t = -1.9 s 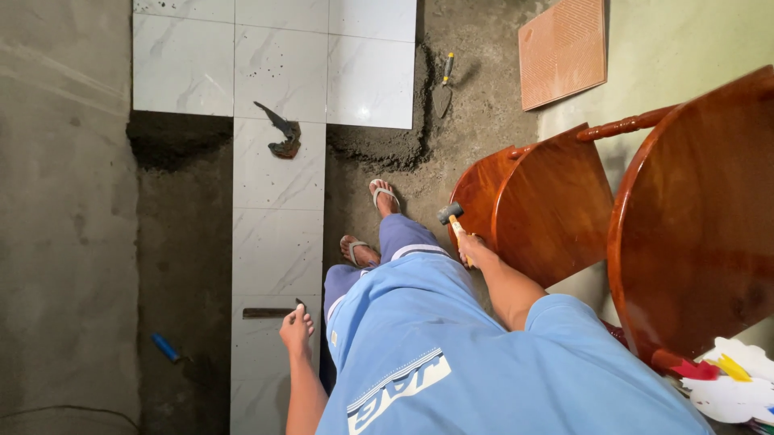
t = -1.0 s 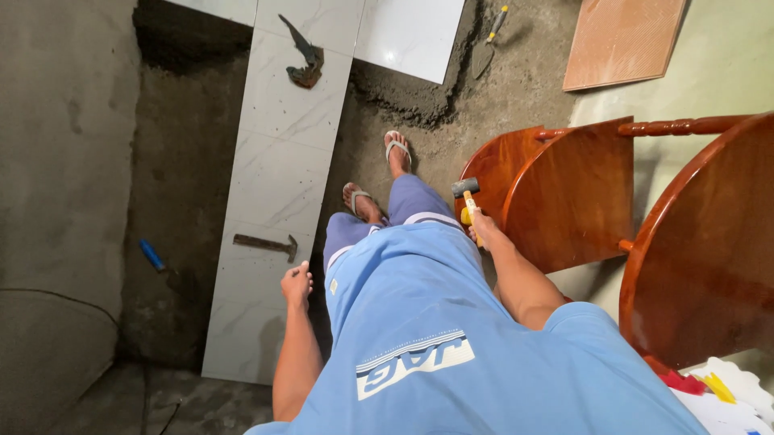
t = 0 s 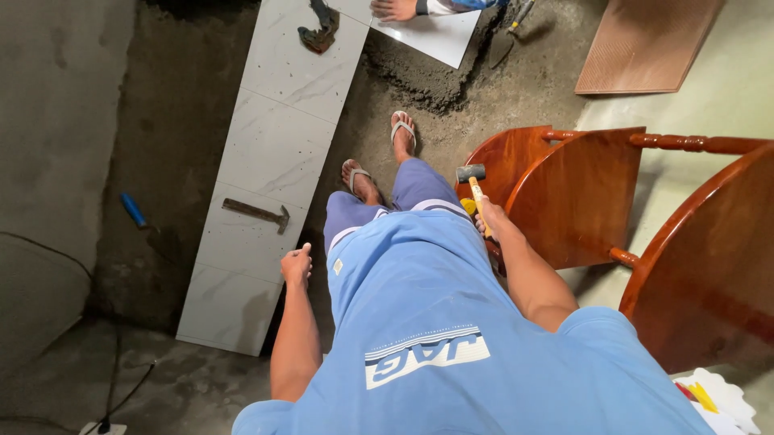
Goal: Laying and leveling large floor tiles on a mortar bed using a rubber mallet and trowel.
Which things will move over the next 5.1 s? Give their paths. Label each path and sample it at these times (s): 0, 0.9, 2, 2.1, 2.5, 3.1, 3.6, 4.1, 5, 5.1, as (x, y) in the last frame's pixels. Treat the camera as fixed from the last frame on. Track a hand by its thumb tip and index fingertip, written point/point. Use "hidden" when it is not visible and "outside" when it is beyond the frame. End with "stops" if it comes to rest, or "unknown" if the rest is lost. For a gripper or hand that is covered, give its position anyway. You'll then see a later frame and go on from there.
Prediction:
rubber mallet with yellow wooden handle: (476, 191) (480, 194) (477, 189) (477, 191) (487, 205) (475, 225) (475, 229) (461, 223) (478, 177) (482, 164)
left hand: (310, 245)/(305, 253) (312, 244)/(308, 253) (310, 240)/(305, 248) (310, 241)/(305, 249) (311, 239)/(305, 248) (319, 235)/(311, 241) (311, 280)/(305, 284) (322, 312)/(315, 322) (281, 252)/(279, 252) (277, 238)/(277, 249)
right hand: (486, 192)/(474, 215) (490, 199)/(480, 220) (485, 195)/(477, 212) (486, 197)/(477, 215) (496, 212)/(481, 234) (486, 227)/(471, 248) (486, 227)/(475, 252) (468, 221)/(464, 239) (485, 179)/(467, 199) (491, 164)/(472, 184)

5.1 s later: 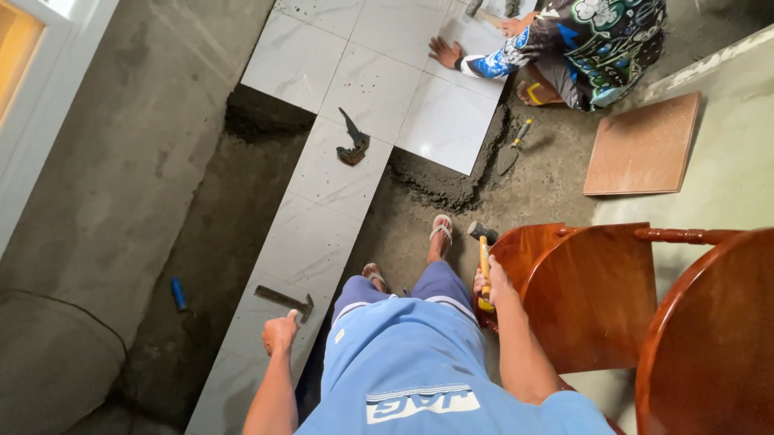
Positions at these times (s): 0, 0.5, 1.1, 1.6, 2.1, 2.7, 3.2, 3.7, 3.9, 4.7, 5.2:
rubber mallet with yellow wooden handle: (484, 251) (513, 225) (523, 192) (516, 213) (515, 234) (506, 246) (501, 266) (509, 247) (508, 253) (513, 234) (555, 180)
left hand: (295, 314)/(293, 325) (345, 307)/(342, 312) (383, 306)/(388, 330) (361, 266)/(360, 286) (347, 249)/(341, 262) (336, 243)/(326, 255) (328, 232)/(316, 242) (336, 227)/(321, 236) (335, 227)/(321, 236) (328, 229)/(316, 238) (357, 219)/(346, 228)
right hand: (492, 251)/(476, 270) (516, 218)/(510, 235) (525, 187)/(527, 204) (519, 207)/(517, 229) (517, 232)/(514, 247) (514, 247)/(505, 261) (500, 263)/(501, 281) (508, 245)/(502, 266) (508, 253)/(504, 273) (520, 245)/(505, 260) (542, 195)/(540, 208)

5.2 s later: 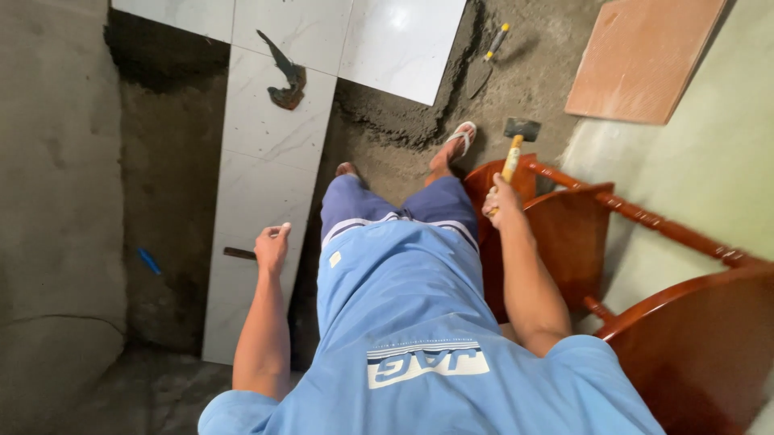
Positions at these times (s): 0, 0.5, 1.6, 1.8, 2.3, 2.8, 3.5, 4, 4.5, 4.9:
rubber mallet with yellow wooden handle: (513, 155) (569, 117) (511, 158) (506, 164) (517, 172) (516, 179) (512, 190) (489, 206) (480, 206) (480, 215)
left hand: (289, 222)/(282, 228) (394, 229)/(384, 235) (308, 241)/(302, 249) (310, 240)/(302, 248) (326, 239)/(320, 246) (330, 234)/(323, 240) (323, 241)/(317, 247) (291, 248)/(285, 254) stops
right hand: (497, 172)/(493, 190) (557, 136)/(556, 152) (502, 173)/(500, 190) (498, 177)/(496, 194) (508, 183)/(505, 200) (508, 191)/(505, 208) (503, 203)/(499, 220) (483, 223)/(479, 239) (477, 224)/(473, 242) (477, 232)/(473, 249)

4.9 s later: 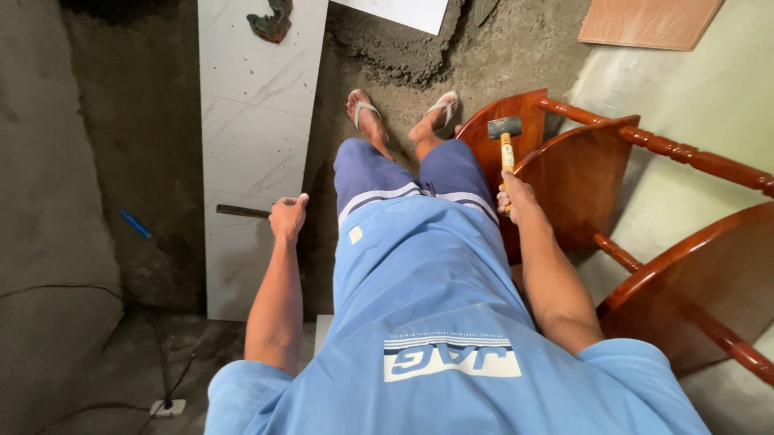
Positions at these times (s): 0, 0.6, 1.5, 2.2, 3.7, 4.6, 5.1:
rubber mallet with yellow wooden handle: (507, 151) (483, 167) (463, 235) (456, 241) (526, 77) (554, 19) (545, 18)
left hand: (306, 196)/(297, 203) (335, 255)/(330, 258) (326, 336)/(324, 336) (322, 328)/(323, 329) (401, 57)/(399, 65) outside outside
right hand: (504, 169)/(499, 188) (480, 169)/(485, 187) (461, 233)/(463, 244) (455, 239)/(456, 253) (512, 86)/(515, 93) (530, 35)/(530, 44) outside

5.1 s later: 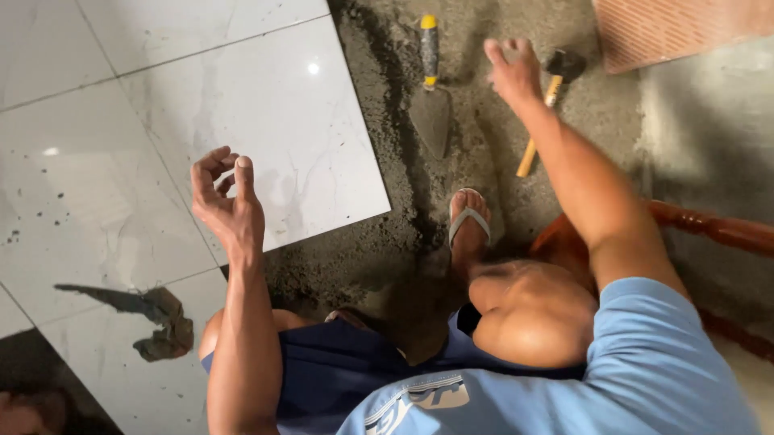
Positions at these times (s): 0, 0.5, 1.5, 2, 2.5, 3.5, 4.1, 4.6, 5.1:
trowel with yellow and gray handle: (429, 85) (453, 95) hidden hidden hidden (407, 103) (399, 104) (470, 95) (473, 120)
left hand: (244, 163)/(230, 153) (226, 187)/(218, 174) (290, 191)/(277, 180) (292, 195)/(277, 187) (299, 197)/(284, 185) (312, 208)/(298, 190) (307, 214)/(292, 196) (355, 253)/(345, 248) (373, 273)/(350, 273)
right hand: (488, 50)/(508, 44) (472, 47)/(448, 64) unknown

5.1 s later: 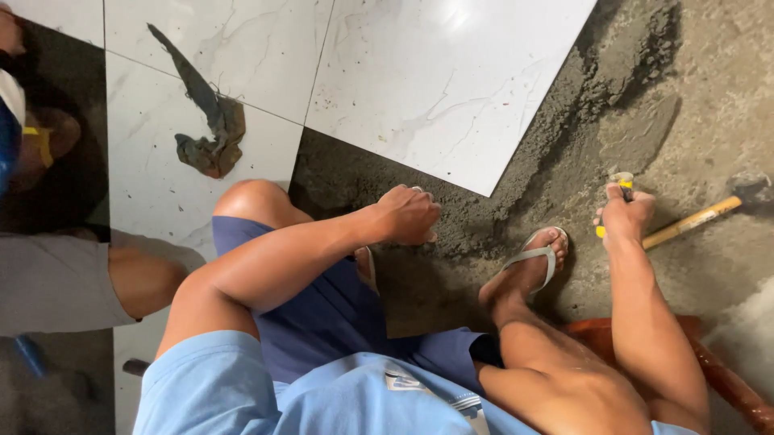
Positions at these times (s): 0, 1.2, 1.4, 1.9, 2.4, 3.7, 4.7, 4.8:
trowel with yellow and gray handle: (626, 178) (629, 185) (629, 185) (629, 185) (629, 185) (629, 185) (661, 130) (660, 113)
white marble-pattern floor tile: (447, 60) (447, 55) (439, 58) (438, 51) (444, 44) (487, 23) stops
left hand: (437, 239)/(416, 222) (365, 150)/(353, 147) (366, 150)/(351, 151) (370, 146)/(361, 146) (366, 138)/(353, 157) (386, 107)/(350, 107) (453, 139)/(446, 112) (454, 138)/(441, 113)
right hand: (614, 182)/(617, 195) outside/(603, 8) outside/(603, 8) outside/(598, 5) outside/(593, 11) (697, 75)/(717, 99) (673, 141)/(653, 162) (673, 125)/(656, 152)

